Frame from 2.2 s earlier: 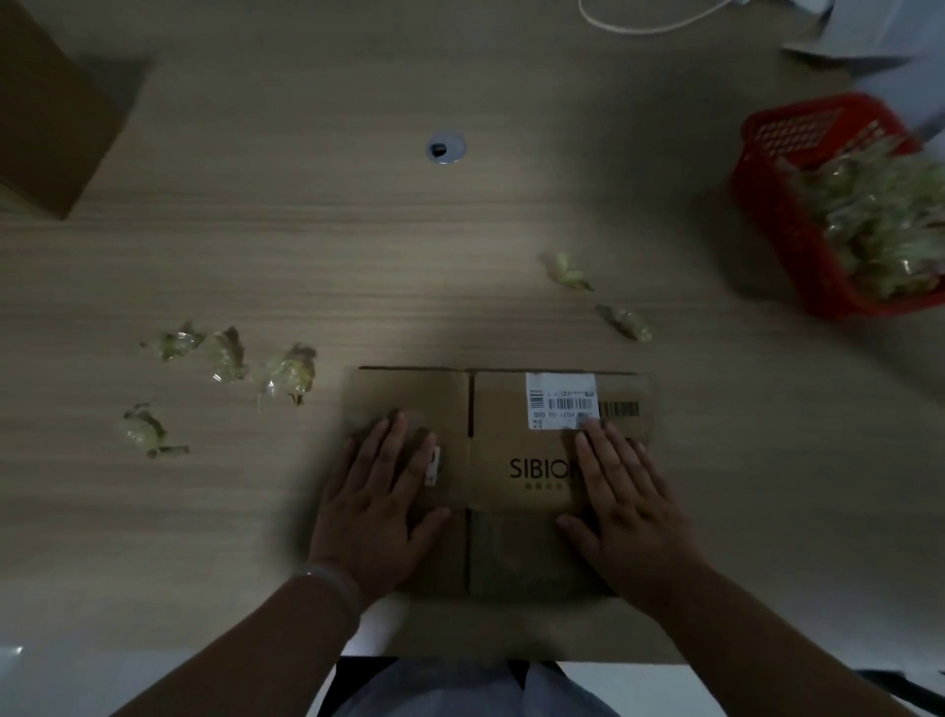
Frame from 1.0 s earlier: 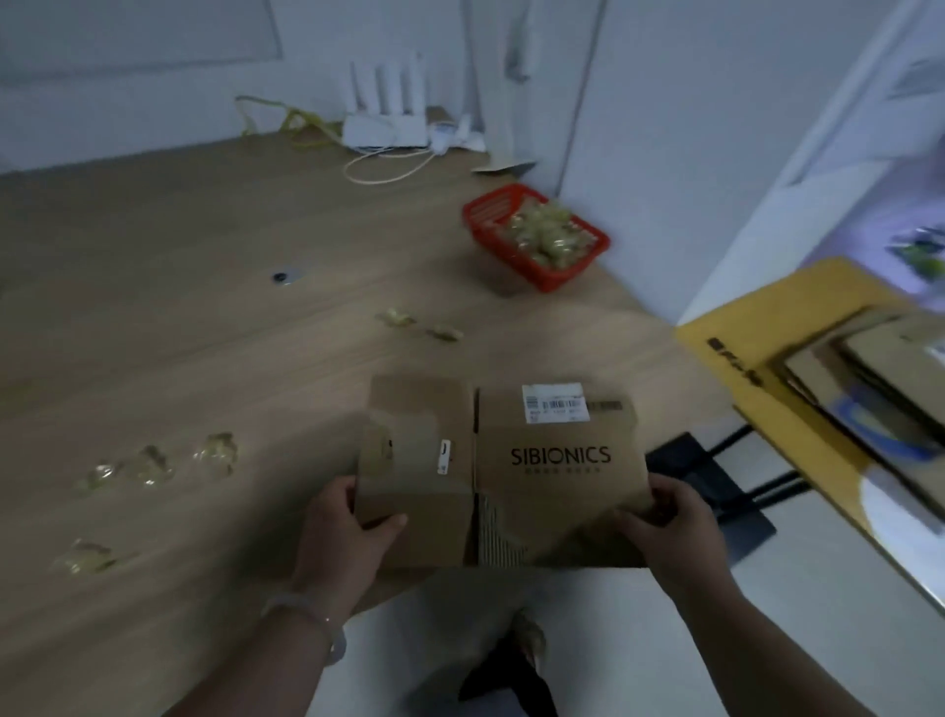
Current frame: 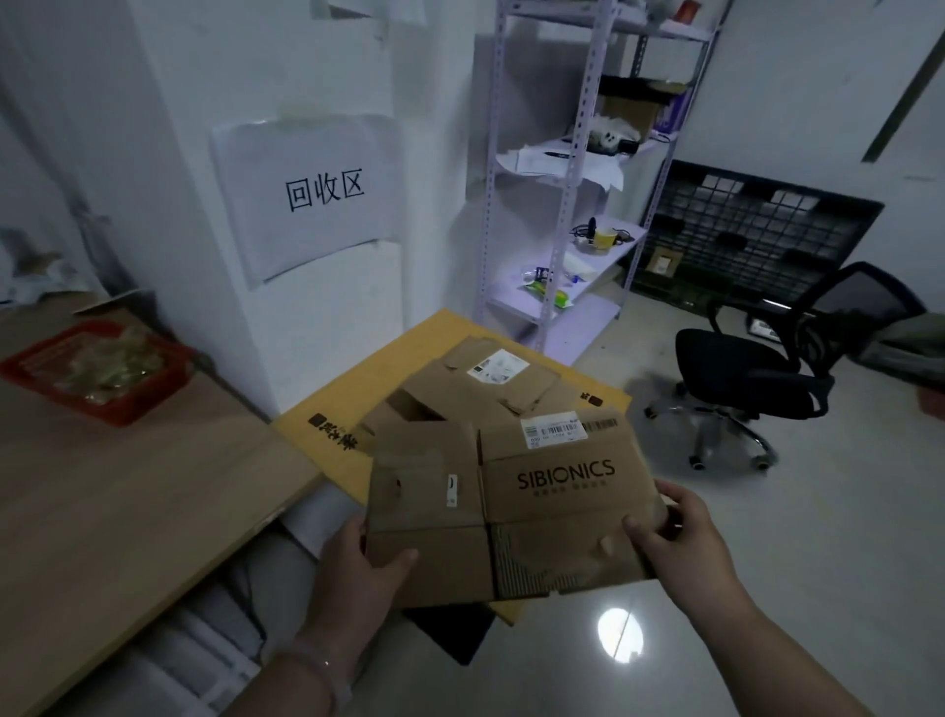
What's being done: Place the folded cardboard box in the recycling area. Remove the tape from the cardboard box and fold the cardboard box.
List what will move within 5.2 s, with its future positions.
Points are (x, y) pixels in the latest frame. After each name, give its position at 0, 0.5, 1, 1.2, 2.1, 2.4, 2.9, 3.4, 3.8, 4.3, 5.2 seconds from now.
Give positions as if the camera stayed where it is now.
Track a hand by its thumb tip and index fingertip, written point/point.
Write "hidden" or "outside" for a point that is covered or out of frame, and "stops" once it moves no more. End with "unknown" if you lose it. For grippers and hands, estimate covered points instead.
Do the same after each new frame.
flattened SIBIONICS cardboard box: (509, 507) (518, 407) (487, 384) (486, 386) hidden hidden hidden hidden hidden hidden hidden
left hand: (416, 543)/(397, 519) (456, 445)/(418, 426) (459, 426)/(427, 423) (465, 424)/(418, 432) (238, 654)/(94, 678) unknown
right hand: (628, 518)/(647, 482) (595, 402)/(604, 374) (546, 367)/(543, 349) (538, 371)/(535, 352) (289, 554)/(193, 487) outside unknown

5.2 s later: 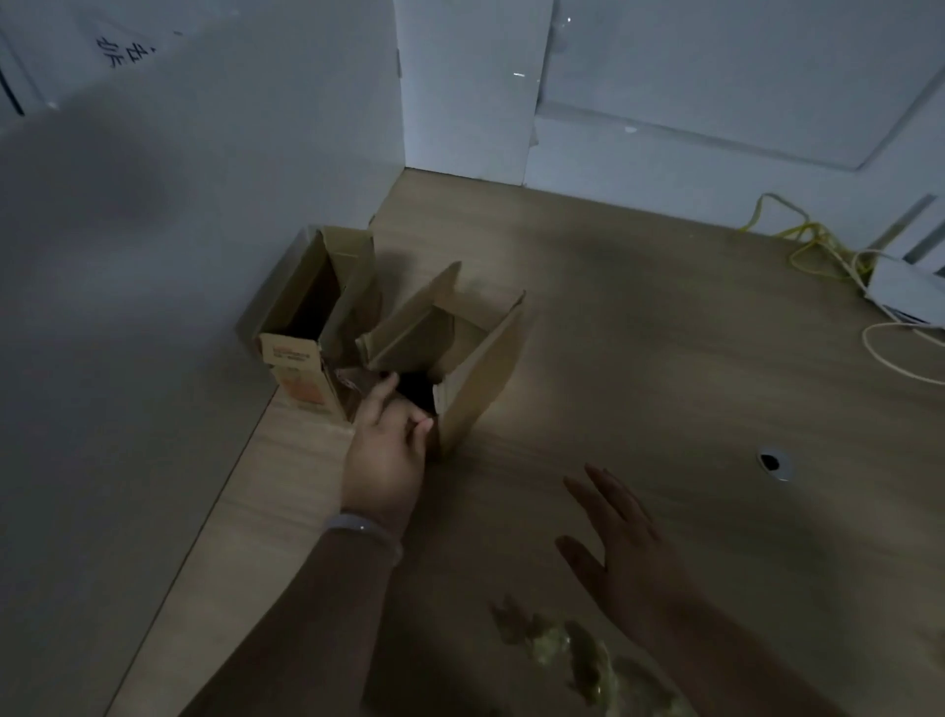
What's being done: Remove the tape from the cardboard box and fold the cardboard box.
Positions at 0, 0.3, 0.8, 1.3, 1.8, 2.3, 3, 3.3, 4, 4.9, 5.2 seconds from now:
small plain brown cardboard box: (440, 362) (486, 433) (510, 439) (792, 574) outside outside outside outside outside outside outside
left hand: (422, 420)/(421, 423) (422, 487)/(417, 449) (484, 525)/(459, 470) outside/(775, 661) outside outside outside outside outside outside outside
right hand: (556, 534)/(564, 470) (596, 528)/(625, 460) (573, 508)/(608, 452) outside outside outside outside outside outside outside outside

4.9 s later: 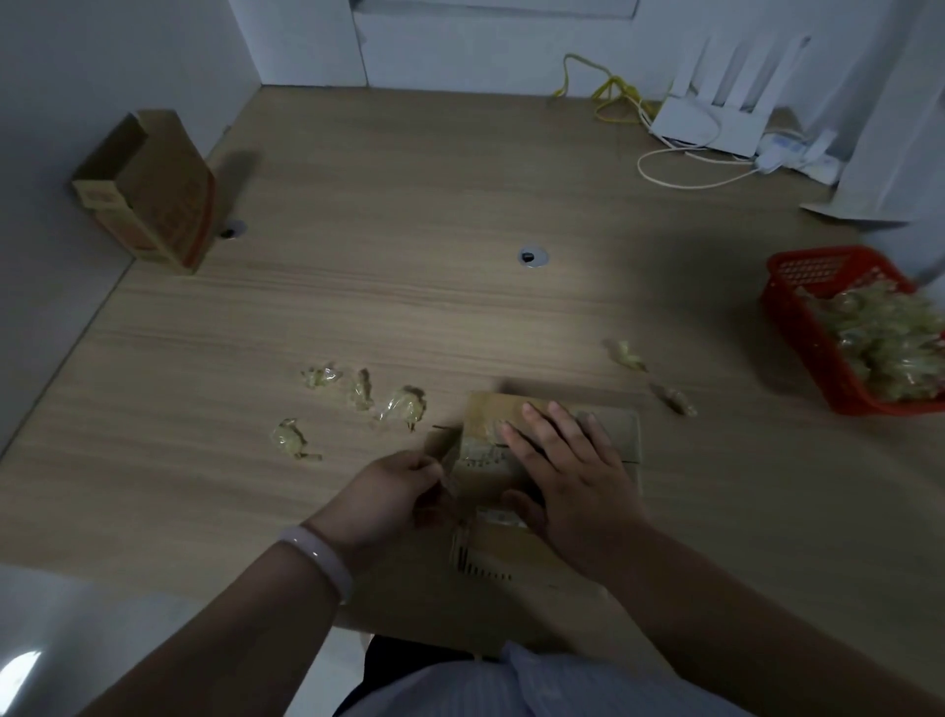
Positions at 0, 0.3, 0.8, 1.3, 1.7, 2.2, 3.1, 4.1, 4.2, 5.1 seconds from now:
clear packing tape strip: (458, 476) (464, 470) (462, 433) (464, 449) (467, 436) (463, 437) (454, 436) hidden hidden hidden
left hand: (440, 469)/(450, 479) (452, 476)/(446, 470) (449, 418)/(450, 401) (443, 444)/(456, 433) (475, 386)/(473, 396) (468, 382)/(468, 388) (435, 422)/(436, 425) (564, 482)/(543, 411) (570, 475)/(542, 414) (561, 474)/(547, 412)
right hand: (507, 490)/(511, 426) (506, 491)/(512, 428) (506, 492)/(510, 428) (506, 492)/(512, 428) (507, 491)/(509, 428) (508, 493)/(510, 430) (501, 492)/(501, 432) (621, 414)/(606, 418) (620, 415)/(608, 419) (615, 413)/(617, 420)

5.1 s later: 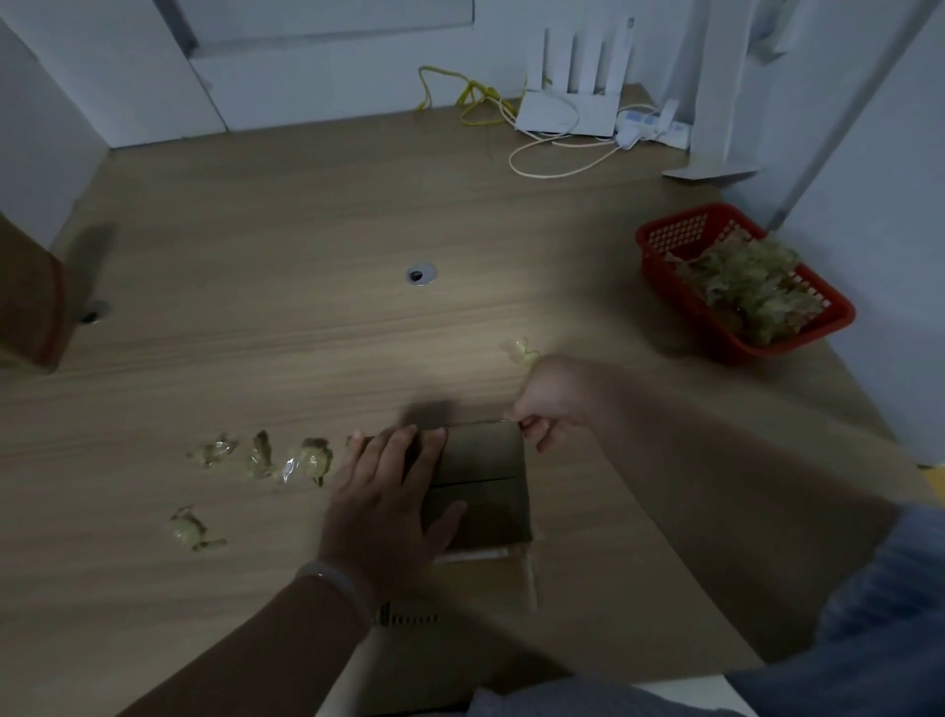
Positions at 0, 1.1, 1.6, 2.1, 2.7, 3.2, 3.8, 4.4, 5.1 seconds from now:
clear packing tape strip: hidden (533, 503) (529, 452) (531, 455) (533, 455) (534, 462) (535, 466) (537, 479) (538, 484)
right hand: (507, 421)/(509, 428) (538, 510)/(544, 520) (539, 428)/(543, 439) (510, 416)/(503, 423) (522, 417)/(527, 430) (538, 434)/(537, 442) (549, 423)/(550, 446) (579, 460)/(575, 458) (542, 480)/(545, 489)

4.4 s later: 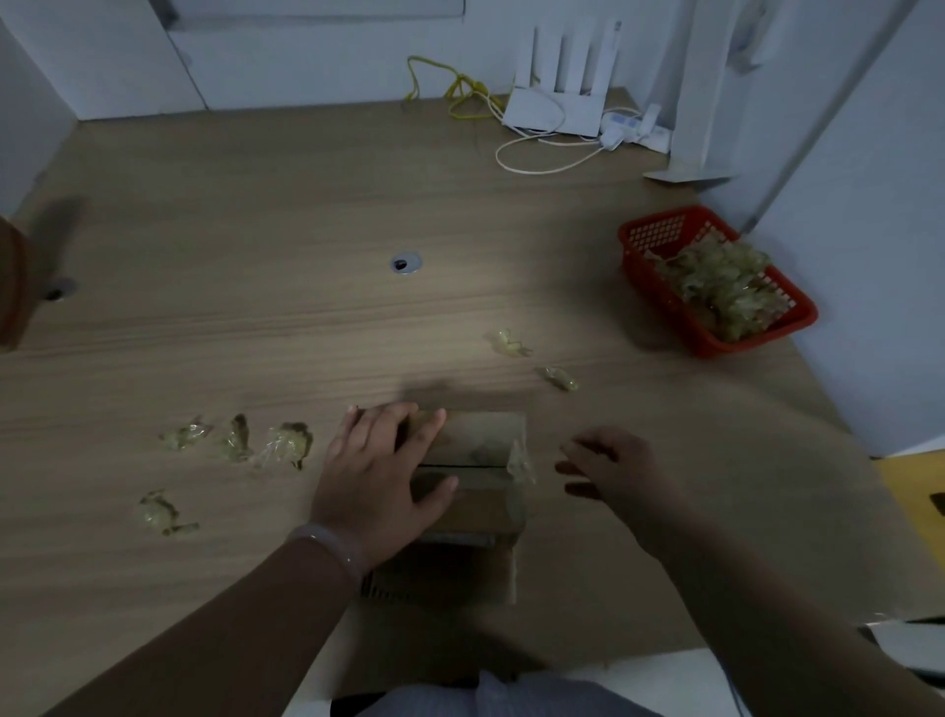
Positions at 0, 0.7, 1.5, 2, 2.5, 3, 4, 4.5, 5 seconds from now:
small plain brown cardboard box: (440, 497) (436, 499) (431, 501) (434, 503) (438, 502) (424, 497) (403, 503) stops
clear packing tape strip: (518, 463) (519, 467) (476, 454) (490, 456) (494, 457) (349, 468) (326, 466) (328, 460) (321, 464)
left hand: (451, 478)/(436, 417) (453, 479)/(435, 417) (451, 480)/(438, 417) (453, 478)/(431, 414) (427, 462)/(432, 403) (332, 487)/(335, 474) (315, 464)/(317, 438) (325, 453)/(332, 443) (317, 460)/(313, 470)
right hand: (560, 444)/(556, 443) (524, 463)/(526, 471) (483, 459)/(479, 448) (509, 478)/(504, 445) (520, 446)/(508, 420) (368, 520)/(368, 461) (349, 528)/(368, 474) stops

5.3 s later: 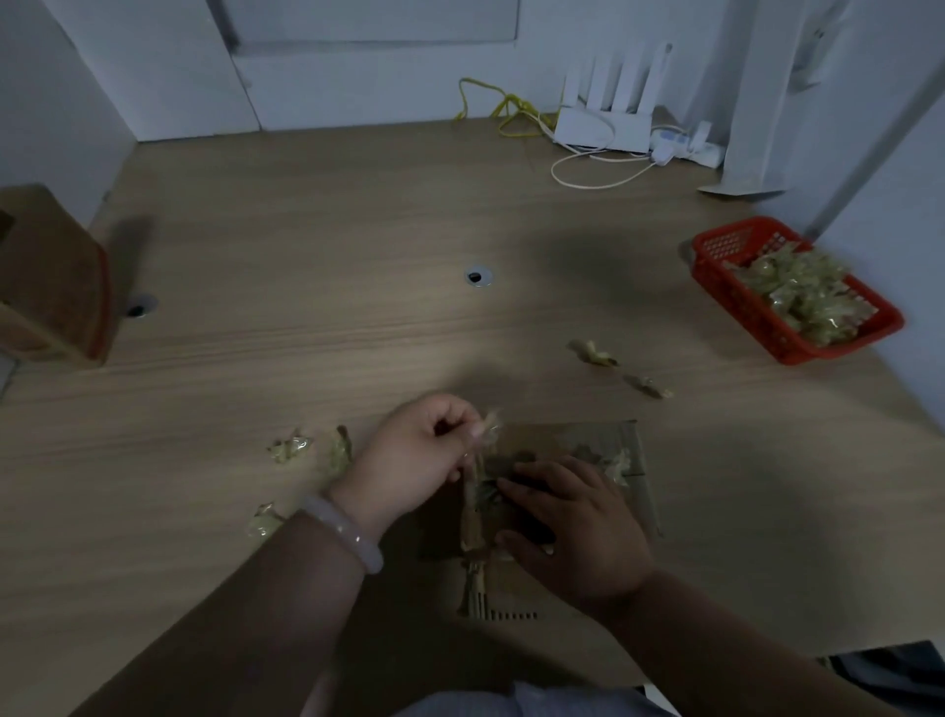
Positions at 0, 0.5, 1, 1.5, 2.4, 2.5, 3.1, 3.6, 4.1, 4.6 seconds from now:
clear packing tape strip: (486, 435) (508, 465) (490, 491) (492, 487) (488, 490) (487, 490) (481, 484) (499, 479) (515, 463) (517, 459)
left hand: (471, 429)/(476, 437) (501, 475)/(507, 458) (451, 470)/(454, 450) (470, 482)/(474, 482) (445, 484)/(460, 494) (441, 494)/(456, 501) (449, 478)/(448, 472) (488, 481)/(513, 430) (499, 502)/(499, 433) (503, 501)/(503, 439)
right hand: (502, 534)/(503, 484) (523, 513)/(517, 468) (522, 491)/(519, 472) (526, 494)/(517, 454) (524, 519)/(518, 473) (523, 520)/(518, 472) (512, 513)/(511, 473) (495, 485)/(503, 471) (523, 468)/(521, 455) (531, 482)/(526, 480)

